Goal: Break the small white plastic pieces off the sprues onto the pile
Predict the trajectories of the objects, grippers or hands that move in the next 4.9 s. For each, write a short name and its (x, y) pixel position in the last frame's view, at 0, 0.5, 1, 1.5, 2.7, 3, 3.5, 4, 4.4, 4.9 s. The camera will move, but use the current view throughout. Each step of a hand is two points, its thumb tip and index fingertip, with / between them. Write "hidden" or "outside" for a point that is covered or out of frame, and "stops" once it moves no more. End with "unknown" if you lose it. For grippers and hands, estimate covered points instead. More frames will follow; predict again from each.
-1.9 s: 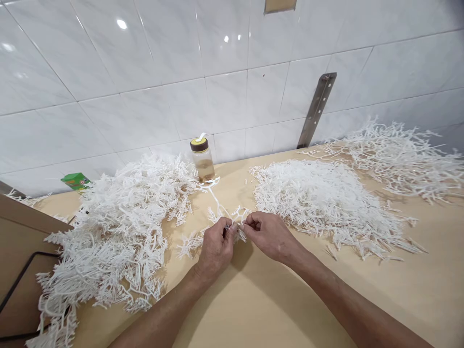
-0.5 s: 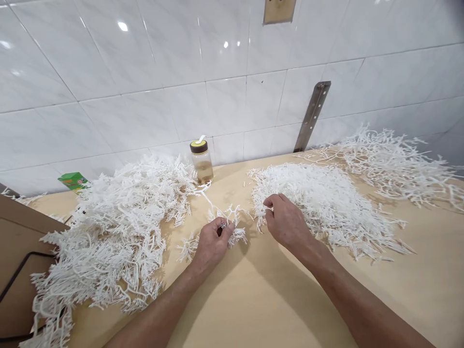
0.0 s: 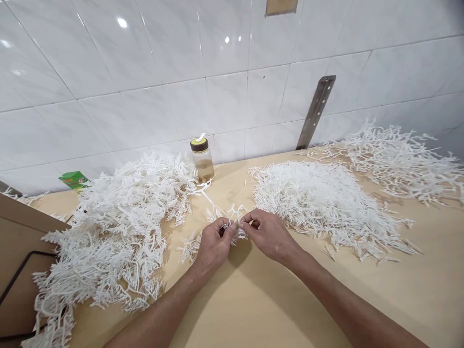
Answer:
white branched plastic sprue: (223, 216) (225, 217) (219, 216) (220, 215) (215, 214) (215, 213) (212, 212) (214, 212) (216, 214) (219, 215)
left hand: (238, 224)/(234, 233) (241, 227)/(235, 237) (234, 216)/(232, 230) (236, 219)/(232, 229) (229, 216)/(227, 229) (228, 215)/(224, 229) (222, 208)/(229, 219) (227, 212)/(231, 227) (234, 216)/(229, 235) (241, 221)/(236, 235)
right hand: (243, 223)/(243, 230) (264, 212)/(260, 216) (256, 208)/(254, 213) (240, 223)/(240, 231) (240, 223)/(238, 223) (238, 227)/(237, 235) (257, 213)/(252, 213) (236, 226)/(236, 232) (242, 217)/(241, 220) (242, 214)/(244, 216)

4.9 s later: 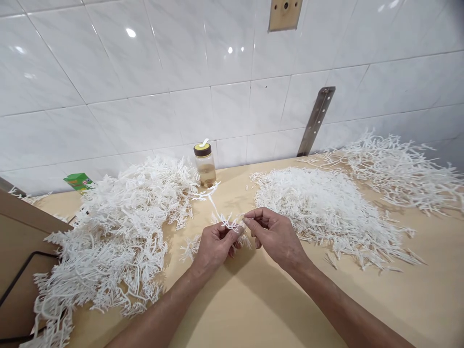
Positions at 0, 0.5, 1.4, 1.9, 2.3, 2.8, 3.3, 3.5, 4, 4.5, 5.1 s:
left hand: (244, 226)/(238, 240) (231, 221)/(228, 233) (238, 229)/(230, 241) (238, 228)/(234, 237) (237, 227)/(236, 230) (236, 226)/(235, 230) (240, 230)/(235, 240) (241, 232)/(236, 242) (237, 225)/(235, 232) (238, 227)/(234, 236) (236, 220)/(233, 234)
right hand: (245, 219)/(246, 221) (241, 225)/(243, 229) (248, 224)/(244, 228) (268, 211)/(264, 211) (241, 227)/(240, 233) (240, 229)/(242, 232) (246, 230)/(245, 232) (260, 218)/(256, 222) (240, 227)/(239, 231) (247, 226)/(246, 230) (256, 215)/(254, 221)

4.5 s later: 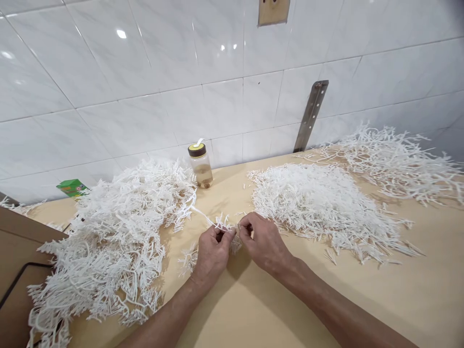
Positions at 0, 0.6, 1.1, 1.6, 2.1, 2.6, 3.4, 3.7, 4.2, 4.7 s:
right hand: (244, 226)/(243, 230) (253, 214)/(251, 220) (233, 229)/(234, 234) (233, 227)/(237, 235) (234, 232)/(240, 241) (235, 236)/(238, 238) (234, 230)/(235, 239) (232, 232)/(236, 240) (239, 233)/(241, 236) (247, 220)/(246, 223)

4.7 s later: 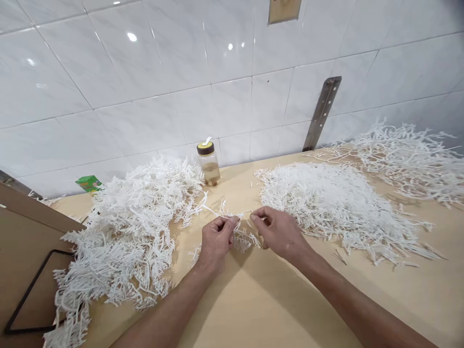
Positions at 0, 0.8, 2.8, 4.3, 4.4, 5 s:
white branched plastic sprue: (225, 217) (227, 218) (233, 212) (224, 229) (222, 225) (225, 225)
left hand: (239, 217)/(235, 228) (245, 227)/(243, 238) (284, 230)/(273, 235) (233, 221)/(234, 216) (235, 222)/(236, 218) (233, 211)/(235, 209)
right hand: (255, 217)/(254, 220) (266, 212)/(265, 212) (256, 213)/(247, 214) (241, 214)/(244, 212) (235, 216)/(240, 215) (250, 207)/(249, 213)

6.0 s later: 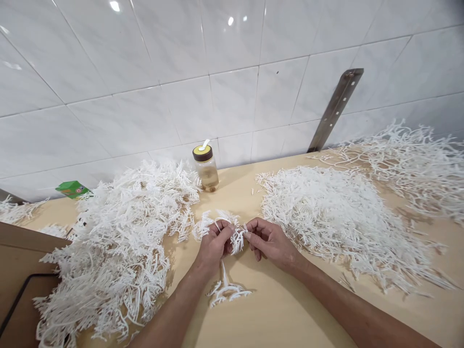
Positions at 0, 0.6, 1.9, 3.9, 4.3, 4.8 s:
left hand: (237, 225)/(230, 235) (244, 232)/(239, 236) unknown
right hand: (246, 233)/(247, 236) (247, 231)/(249, 236) (246, 232)/(249, 240) (248, 231)/(248, 233) (258, 217)/(258, 228) (245, 231)/(242, 231)

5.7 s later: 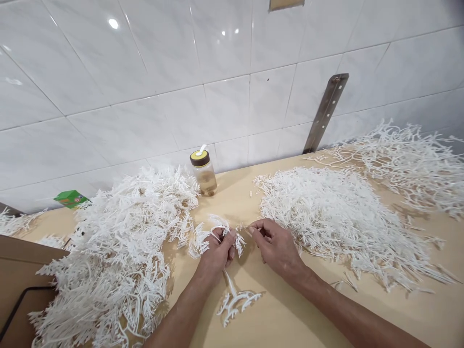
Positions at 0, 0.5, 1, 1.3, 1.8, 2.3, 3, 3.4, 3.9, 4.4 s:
right hand: (251, 230)/(250, 233) (245, 240)/(244, 244) (247, 243)/(246, 247) (244, 240)/(244, 248) (245, 244)/(247, 247) (259, 230)/(260, 235) (244, 239)/(240, 245) (244, 243)/(242, 249) (242, 243)/(244, 247) (258, 226)/(254, 231)

